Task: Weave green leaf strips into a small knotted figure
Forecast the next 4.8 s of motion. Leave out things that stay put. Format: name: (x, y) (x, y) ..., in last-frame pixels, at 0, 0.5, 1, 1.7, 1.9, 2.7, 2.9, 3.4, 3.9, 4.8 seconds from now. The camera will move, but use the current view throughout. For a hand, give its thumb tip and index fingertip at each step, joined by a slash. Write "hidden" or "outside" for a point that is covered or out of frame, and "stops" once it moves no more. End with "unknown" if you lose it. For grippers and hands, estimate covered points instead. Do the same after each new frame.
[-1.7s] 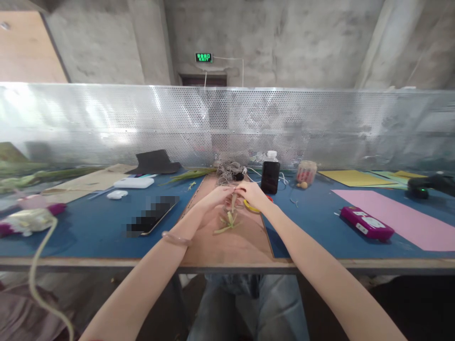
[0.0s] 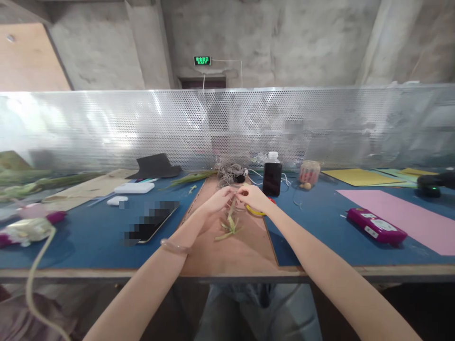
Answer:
pale green leaf strip: (233, 206) (236, 205) (238, 210) (236, 215) (236, 215) (238, 218) (238, 219) (238, 220) (238, 219) (239, 215)
left hand: (238, 193)/(240, 193) (236, 188)/(240, 198) (240, 198)/(240, 208) (239, 204)/(245, 209) (240, 204)/(245, 209) (240, 210)/(240, 212) (238, 211)/(239, 212) (239, 207)/(239, 212) stops
right hand: (235, 195)/(235, 194) (239, 193)/(238, 197) (245, 202)/(239, 207) (241, 204)/(237, 206) (240, 205)/(238, 207) (242, 208)/(239, 210) (240, 212)/(237, 210) (242, 210)/(241, 213) (241, 212)/(244, 216) (242, 206)/(245, 212)

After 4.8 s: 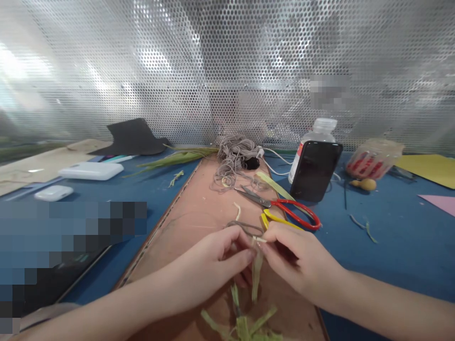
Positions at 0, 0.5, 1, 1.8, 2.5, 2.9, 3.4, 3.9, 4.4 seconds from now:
pale green leaf strip: (257, 268) (257, 242) (269, 252) (256, 268) (255, 271) (253, 276) stops
left hand: (257, 248)/(257, 259) (247, 232)/(244, 242) (219, 206)/(220, 204) (257, 241)/(260, 244) (255, 246)/(257, 248) (254, 249)/(258, 252) (251, 251)/(257, 254) stops
right hand: (263, 244)/(270, 259) (274, 228)/(284, 248) (286, 223)/(287, 238) (258, 246)/(272, 256) (265, 259)/(269, 263) (264, 252)/(267, 262) (267, 254)/(270, 265) (268, 256)/(266, 266) (266, 256)/(265, 267)

